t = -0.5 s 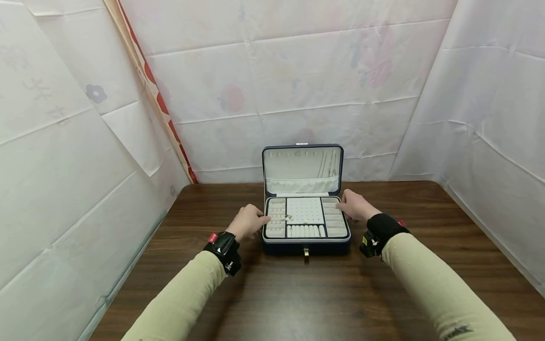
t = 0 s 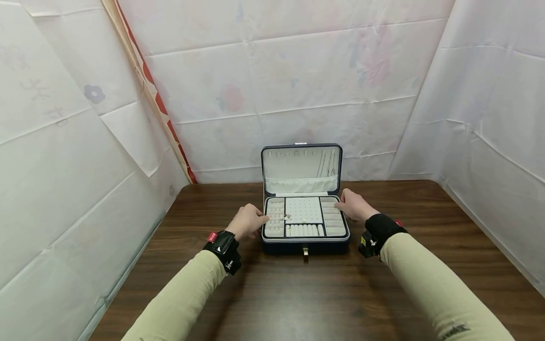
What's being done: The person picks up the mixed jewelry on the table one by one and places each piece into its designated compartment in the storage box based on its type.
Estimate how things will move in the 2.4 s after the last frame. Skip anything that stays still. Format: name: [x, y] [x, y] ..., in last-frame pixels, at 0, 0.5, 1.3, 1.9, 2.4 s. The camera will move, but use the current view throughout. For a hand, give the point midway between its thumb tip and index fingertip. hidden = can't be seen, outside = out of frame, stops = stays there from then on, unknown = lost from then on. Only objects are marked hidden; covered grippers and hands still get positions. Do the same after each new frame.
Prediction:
left hand: [259, 220] [260, 221] [254, 187] [251, 158] unknown

